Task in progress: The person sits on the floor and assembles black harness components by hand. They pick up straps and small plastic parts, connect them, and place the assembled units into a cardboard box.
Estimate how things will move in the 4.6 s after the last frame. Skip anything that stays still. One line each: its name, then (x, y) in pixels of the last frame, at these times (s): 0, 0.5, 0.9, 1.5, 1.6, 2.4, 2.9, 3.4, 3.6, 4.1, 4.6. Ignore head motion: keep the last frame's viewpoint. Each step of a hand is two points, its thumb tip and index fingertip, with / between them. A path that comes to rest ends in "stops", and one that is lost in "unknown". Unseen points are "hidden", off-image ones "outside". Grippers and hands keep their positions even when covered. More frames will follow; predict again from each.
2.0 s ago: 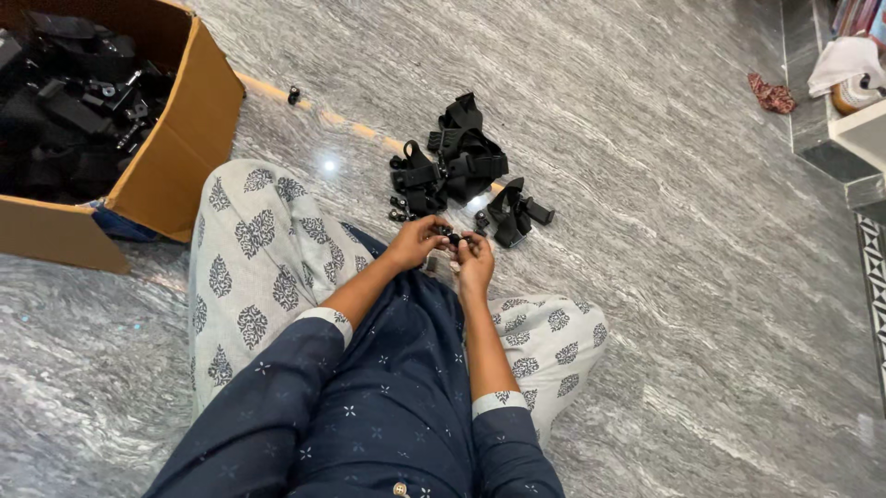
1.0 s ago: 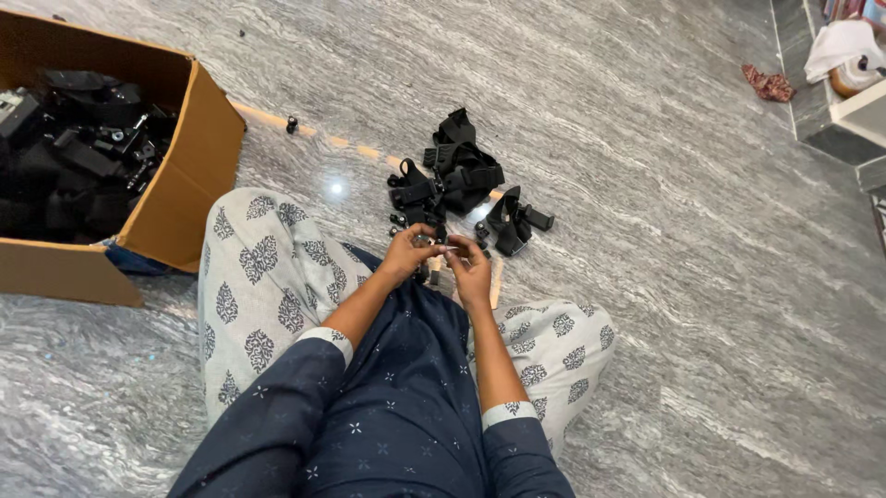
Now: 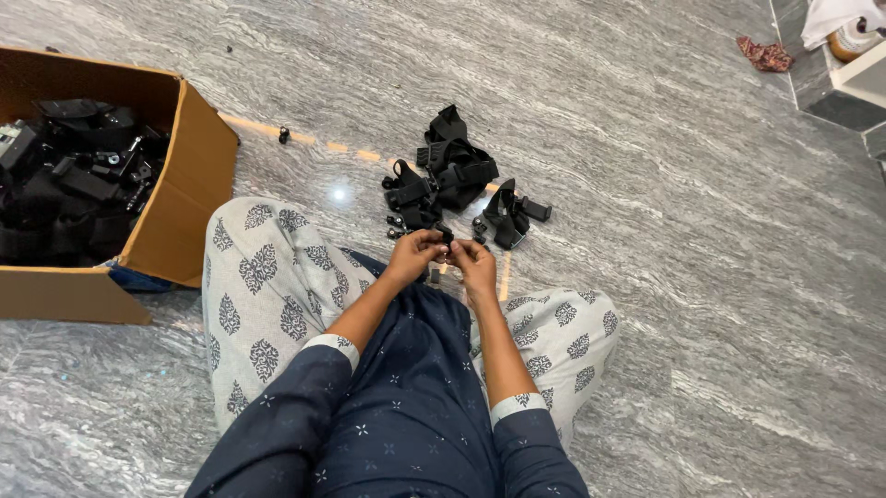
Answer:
small black plastic mount: (446, 239) (439, 238) (449, 237) (446, 242) (447, 238) (437, 237) (436, 237) (418, 232) (412, 234) (423, 240) (420, 241)
left hand: (443, 246)/(444, 237) (443, 246)/(446, 241) (438, 237)/(446, 235) (442, 240)/(443, 249) (439, 237)/(441, 250) (443, 244)/(441, 237) (440, 243)/(437, 235) (428, 236)/(427, 230) (420, 231)/(422, 234) (427, 237)/(427, 237) (432, 238)/(428, 238)
right hand: (456, 244)/(453, 245) (450, 250)/(456, 241) (459, 242)/(458, 240) (455, 244)/(456, 238) (457, 244)/(457, 237) (461, 241)/(469, 227) (477, 235)/(473, 225) (457, 253)/(456, 247) (452, 262)/(452, 250) (435, 270)/(433, 258) (440, 261)/(441, 252)

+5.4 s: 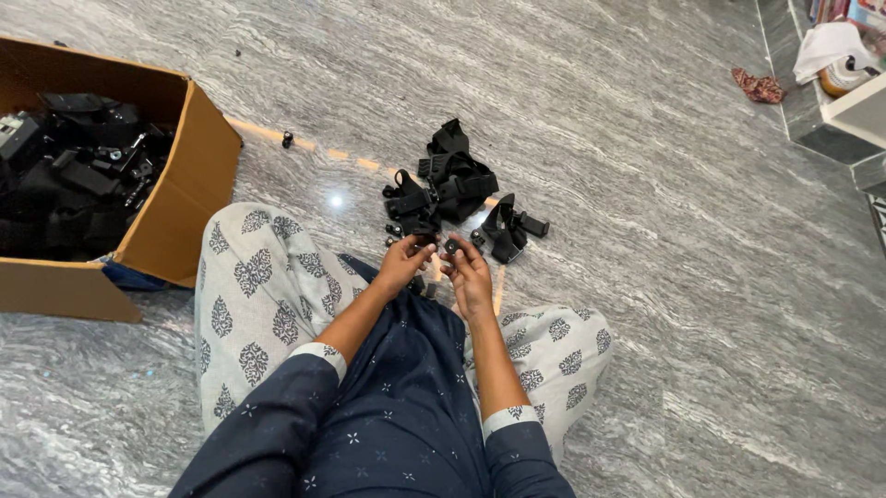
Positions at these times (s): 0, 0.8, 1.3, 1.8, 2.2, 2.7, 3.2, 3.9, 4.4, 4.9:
right hand: (458, 251)/(453, 236) (443, 257)/(444, 243) (463, 246)/(451, 249) (458, 263)/(444, 259) (452, 258)/(449, 241) (447, 255)/(448, 243) (452, 251)/(446, 261) stops

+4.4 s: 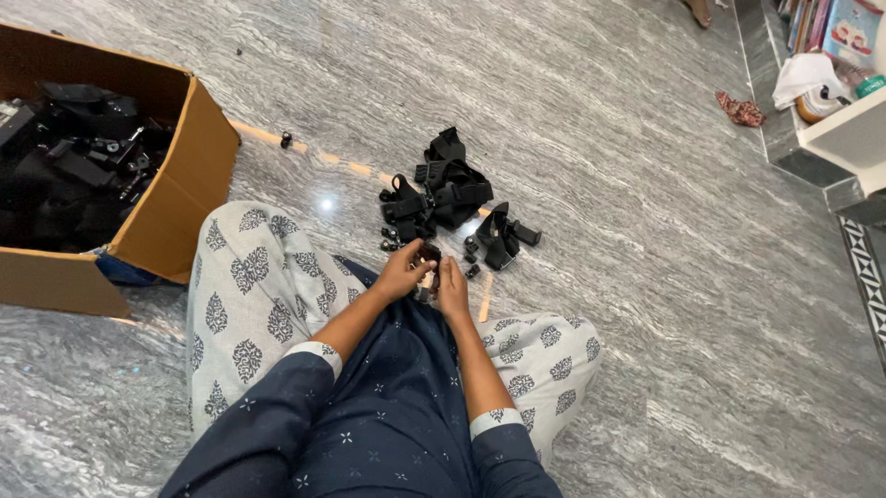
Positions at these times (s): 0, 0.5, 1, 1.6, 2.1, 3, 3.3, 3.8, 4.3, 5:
small black plastic mount: (429, 253) (429, 251) (431, 251) (438, 257) (436, 256) (428, 260) (431, 266) stops

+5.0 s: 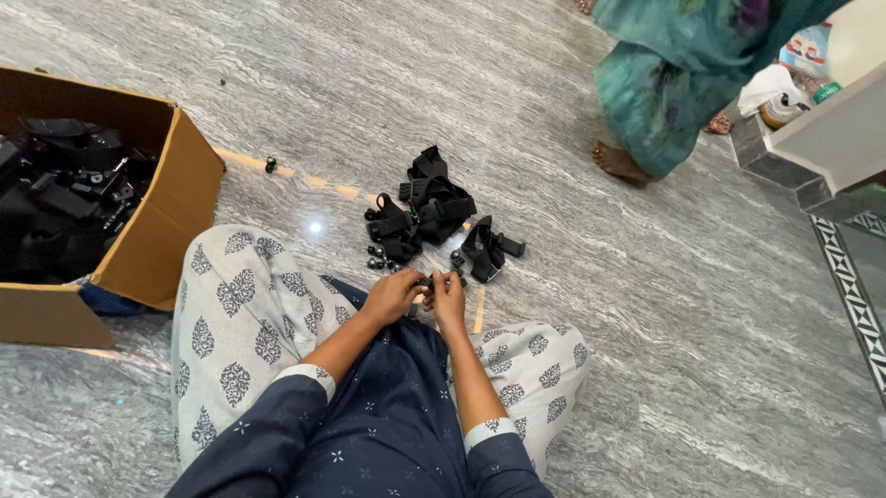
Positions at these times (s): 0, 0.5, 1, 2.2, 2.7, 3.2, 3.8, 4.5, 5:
right hand: (437, 273)/(437, 282) (433, 273)/(438, 272) (432, 278)/(442, 270) (442, 272)/(447, 266) (446, 267)/(437, 275) stops

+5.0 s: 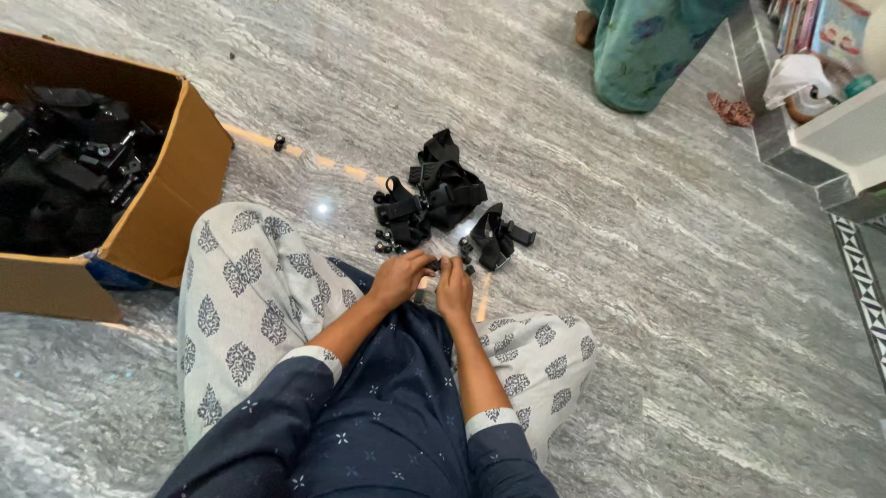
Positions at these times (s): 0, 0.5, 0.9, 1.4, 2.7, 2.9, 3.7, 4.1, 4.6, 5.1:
small black plastic mount: (435, 264) (439, 264) (408, 242) (403, 234) (412, 236) (417, 253) (423, 255) (441, 264) (434, 257) (429, 254)
black thumb screw: hidden hidden (439, 267) (428, 282) (437, 266) (438, 264) (440, 260) (449, 263) hidden hidden
left hand: (431, 270)/(433, 258) (432, 271)/(436, 258) (407, 234)/(413, 248) (402, 228)/(409, 248) (420, 241)/(417, 234) (425, 261)/(427, 249) (422, 266)/(427, 246) (434, 270)/(434, 264) (433, 267)/(439, 248) (424, 263)/(426, 247)
right hand: (445, 257)/(446, 263) (457, 250)/(445, 274) (448, 255)/(434, 266) (426, 292)/(424, 280) (435, 271)/(439, 264) (435, 269)/(439, 259) (434, 265)/(439, 253) (453, 258)/(459, 249) (442, 257)/(452, 248) (436, 258)/(433, 254)

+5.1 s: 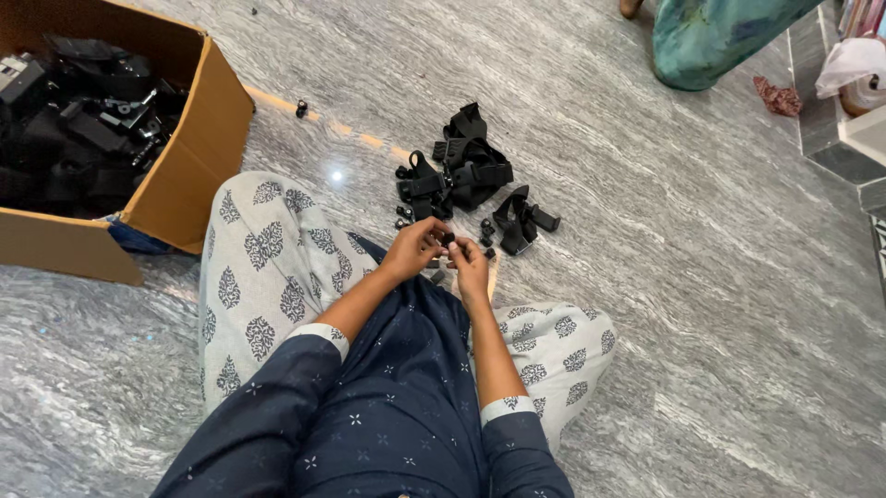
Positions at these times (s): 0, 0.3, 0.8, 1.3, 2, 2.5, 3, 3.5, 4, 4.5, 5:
right hand: (453, 243)/(449, 239) (456, 241)/(445, 252) (450, 243)/(442, 250) (446, 246)/(442, 240) (445, 243)/(444, 252) (440, 249)/(445, 242) (446, 244)/(444, 252) (453, 242)/(442, 256) (445, 245)/(445, 234) (446, 244)/(451, 240) (443, 249)/(446, 235)

